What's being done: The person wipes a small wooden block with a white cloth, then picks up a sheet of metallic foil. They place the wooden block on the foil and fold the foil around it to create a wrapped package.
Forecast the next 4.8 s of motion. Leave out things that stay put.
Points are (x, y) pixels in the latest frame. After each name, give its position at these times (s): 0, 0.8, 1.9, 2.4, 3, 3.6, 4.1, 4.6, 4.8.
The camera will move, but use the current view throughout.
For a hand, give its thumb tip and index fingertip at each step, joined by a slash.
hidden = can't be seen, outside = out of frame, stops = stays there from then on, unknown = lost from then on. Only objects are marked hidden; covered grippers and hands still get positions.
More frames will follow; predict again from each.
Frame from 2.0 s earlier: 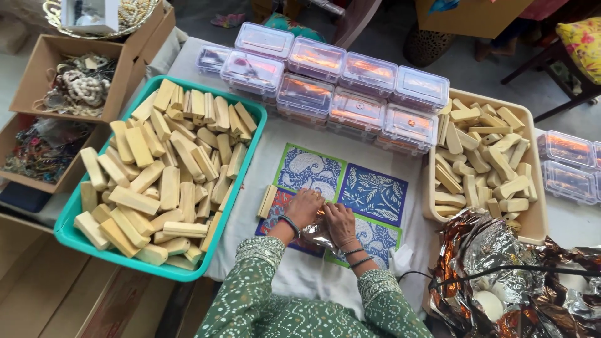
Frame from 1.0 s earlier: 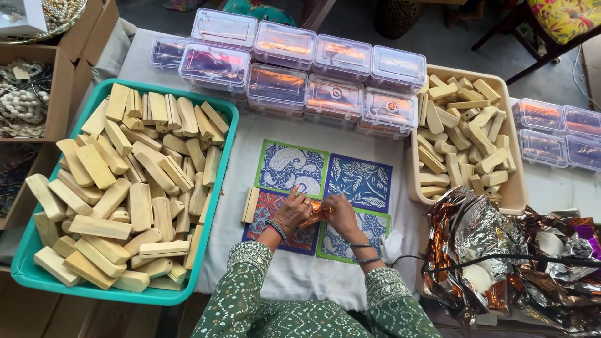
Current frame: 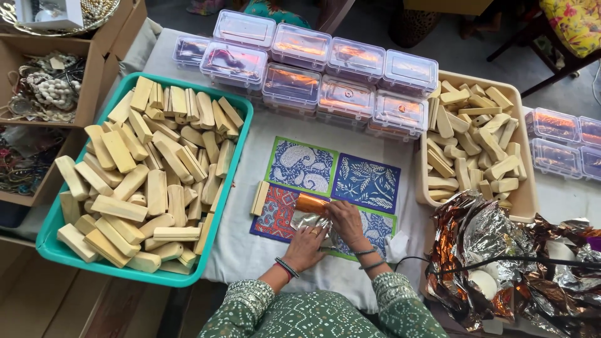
copper and silver foil sheet: (311, 212) (307, 211) (308, 208) (306, 208) (318, 222) (330, 210) (334, 209) (326, 154) (335, 148)
left hand: (327, 253)/(326, 230) (322, 253)/(325, 236) (322, 253)/(324, 234) (326, 252)/(322, 238) (312, 201)/(311, 195) (319, 206)/(322, 195) (322, 205)/(324, 182) (324, 187)/(330, 159) (329, 193)/(342, 164)
right hand: (327, 214)/(326, 206) (319, 208)/(319, 195) (323, 203)/(317, 189) (322, 207)/(317, 191) (325, 222)/(322, 205) (338, 214)/(342, 203) (340, 215)/(344, 198) (348, 220)/(349, 215) (359, 202)/(368, 185)

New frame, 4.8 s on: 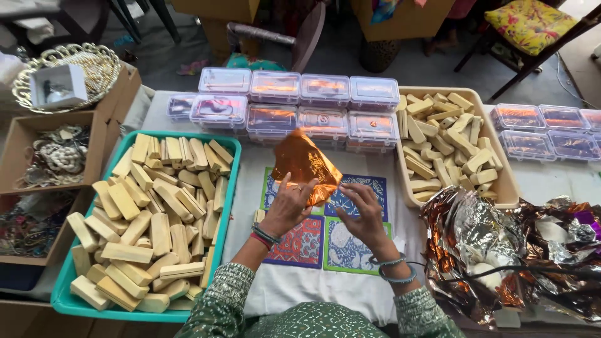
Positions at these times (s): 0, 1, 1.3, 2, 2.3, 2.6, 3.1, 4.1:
copper and silver foil sheet: (306, 165) (316, 236) (330, 251) (330, 259) (330, 263) (331, 254) (331, 248) (327, 234)
left hand: (310, 207)/(315, 178) (298, 236)/(299, 225) (320, 244)/(316, 230) (324, 245)/(320, 230) (319, 246)/(316, 230) (320, 250)/(320, 237) (322, 251)/(323, 237) (333, 245)/(330, 211)
right hand: (336, 209)/(340, 191) (330, 251)/(329, 239) (347, 251)/(345, 240) (355, 243)/(352, 238) (355, 247)/(350, 245) (357, 253)/(351, 251) (350, 246)/(358, 248) (337, 249)/(335, 232)

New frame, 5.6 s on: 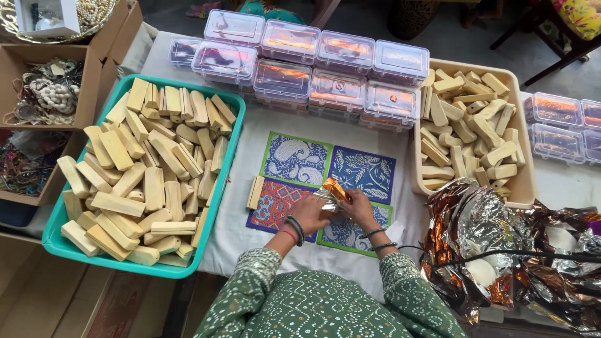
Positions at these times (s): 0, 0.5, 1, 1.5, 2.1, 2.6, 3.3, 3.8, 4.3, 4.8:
copper and silver foil sheet: (332, 193) (325, 204) (324, 202) (332, 198) (328, 199) (333, 198) (337, 205) (338, 202) (343, 211) (344, 210)
left hand: (329, 219)/(325, 201) (330, 243)/(334, 238) (339, 229)/(334, 213) (334, 208)/(326, 195) (336, 217)/(331, 210) (336, 217)/(339, 204) (333, 191)/(324, 191) (324, 186)/(323, 180) (338, 199)/(341, 195) (340, 196)/(344, 193)
right hand: (339, 202)/(345, 193) (338, 203)/(344, 195) (338, 206)/(344, 188) (342, 212)/(349, 192) (348, 214)/(345, 201) (344, 214)/(345, 206) (349, 211)/(353, 202) (353, 216)/(355, 209) (357, 226)/(356, 215) (356, 210)/(359, 205)

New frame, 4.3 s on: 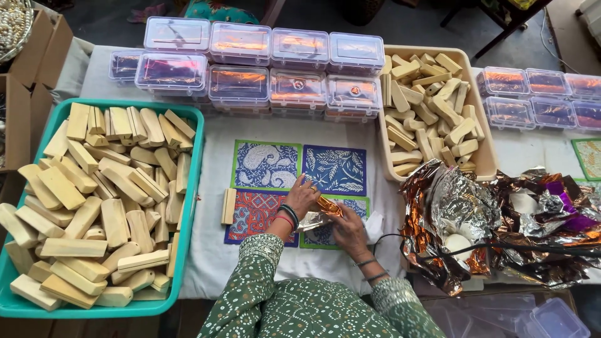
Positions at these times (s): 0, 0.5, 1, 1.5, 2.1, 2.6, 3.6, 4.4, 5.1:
left hand: (314, 198)/(316, 194) (315, 194)/(319, 191) (312, 198)/(317, 190) (306, 190)/(309, 188) (302, 193)/(307, 187) (299, 198)/(306, 187) (306, 201)/(306, 201) (305, 204)/(308, 199) (292, 212)/(294, 190)
right hand: (336, 223)/(333, 213) (332, 208)/(335, 202) (332, 203)/(335, 194) (326, 222)/(319, 210) (323, 213)/(329, 199) (334, 226)/(332, 223) (345, 199)/(345, 193) (318, 222)/(320, 218) (323, 216)/(320, 200)

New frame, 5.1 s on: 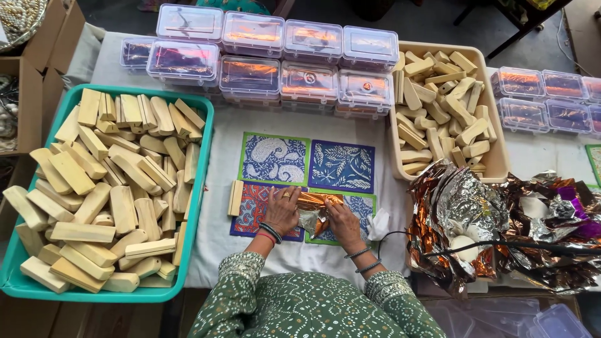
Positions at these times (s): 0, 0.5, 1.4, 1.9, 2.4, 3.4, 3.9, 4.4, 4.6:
copper and silver foil sheet: (315, 211) (321, 207) (305, 201) (302, 205) (304, 206) (305, 200) (309, 205) stops
left hand: (297, 209)/(300, 187) (304, 204)/(308, 189) (313, 222)/(319, 210) (317, 246)/(315, 223) (312, 243)/(313, 233) (308, 240)/(313, 231) (315, 253)/(321, 238) (332, 249)/(327, 229) (332, 259)/(328, 236)
right hand: (328, 214)/(325, 199) (334, 216)/(332, 198) (318, 202)/(319, 198) (312, 209)/(311, 198) (312, 205)/(311, 189) (316, 189)/(314, 176) (315, 193)/(316, 181) (315, 198)/(317, 183) (315, 199)/(317, 185)

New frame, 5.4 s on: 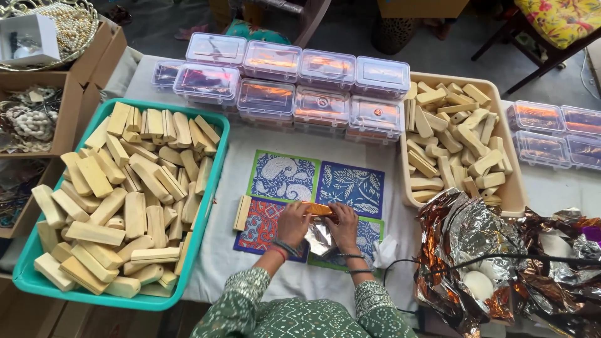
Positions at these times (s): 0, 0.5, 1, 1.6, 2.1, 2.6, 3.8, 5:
copper and silver foil sheet: (318, 228) (320, 232) (322, 218) (311, 219) (309, 225) (311, 222) (310, 232) (310, 238)
left hand: (313, 217)/(312, 207) (312, 212)/(317, 200) (313, 212)/(318, 199) (330, 261)/(333, 230) (320, 259)/(322, 256) (337, 250)/(328, 236) (330, 297)/(338, 259) (324, 299)/(337, 267)
right hand: (324, 219)/(329, 203) (325, 220)/(330, 202) (326, 215)/(328, 206) (325, 219)/(329, 210) (322, 224)/(324, 215) (325, 219)/(327, 209) (320, 234)/(321, 219) (323, 241)/(323, 228)

